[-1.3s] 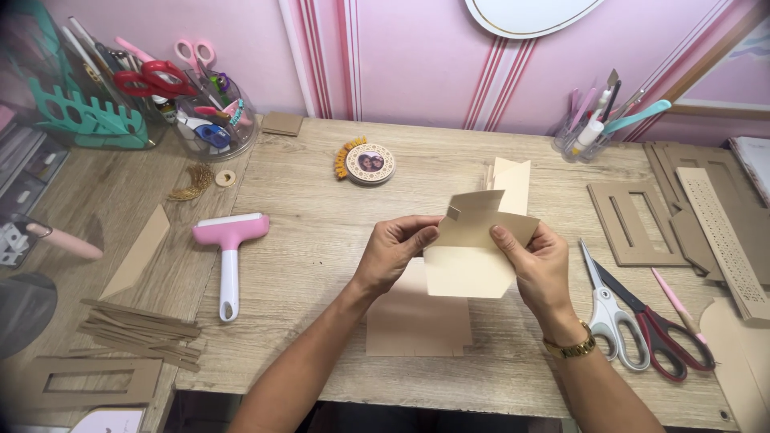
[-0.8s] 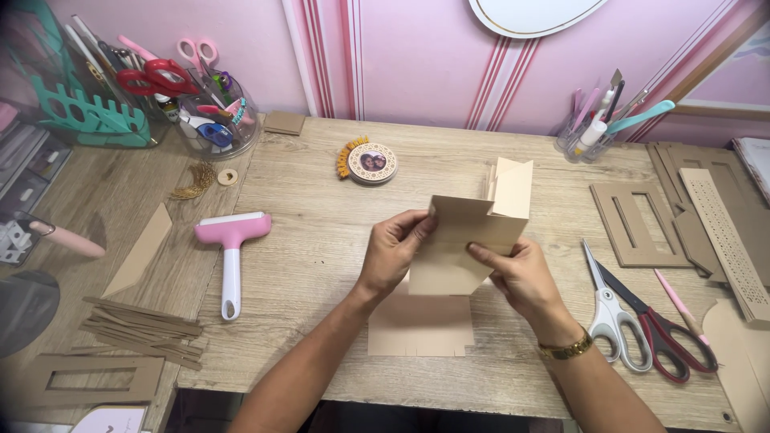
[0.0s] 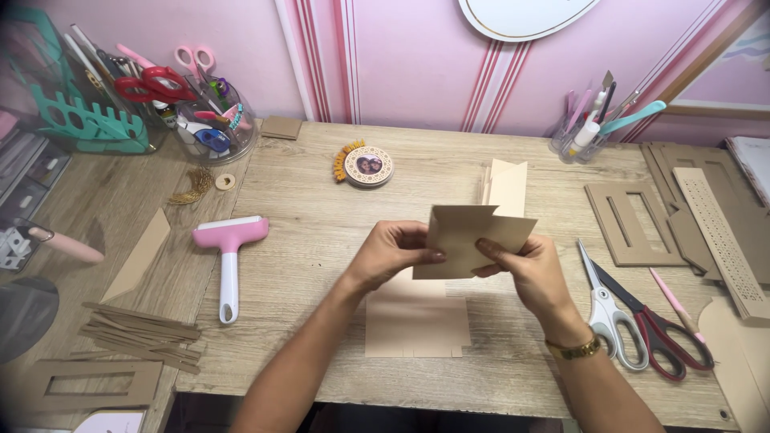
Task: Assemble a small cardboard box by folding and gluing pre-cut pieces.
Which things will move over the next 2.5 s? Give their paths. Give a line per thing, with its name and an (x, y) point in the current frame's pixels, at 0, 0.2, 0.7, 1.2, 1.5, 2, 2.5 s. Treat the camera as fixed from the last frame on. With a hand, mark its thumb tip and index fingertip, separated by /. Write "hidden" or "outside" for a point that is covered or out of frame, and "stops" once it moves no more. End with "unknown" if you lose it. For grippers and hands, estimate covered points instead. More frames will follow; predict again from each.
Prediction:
creased tan cardboard box piece: (467, 242) (467, 243) (490, 222) (489, 220) (490, 217) (471, 226) (451, 250)
left hand: (445, 261)/(448, 237) (444, 248)/(443, 236) (439, 248)/(445, 229) (452, 251)/(447, 233) (456, 252)/(447, 223) (440, 226)/(442, 205) (416, 215)/(426, 200)
right hand: (473, 244)/(477, 236) (473, 245)/(475, 238) (502, 224)/(500, 222) (496, 224)/(495, 222) (496, 222)/(496, 221) (483, 228)/(482, 226) (472, 248)/(471, 249)

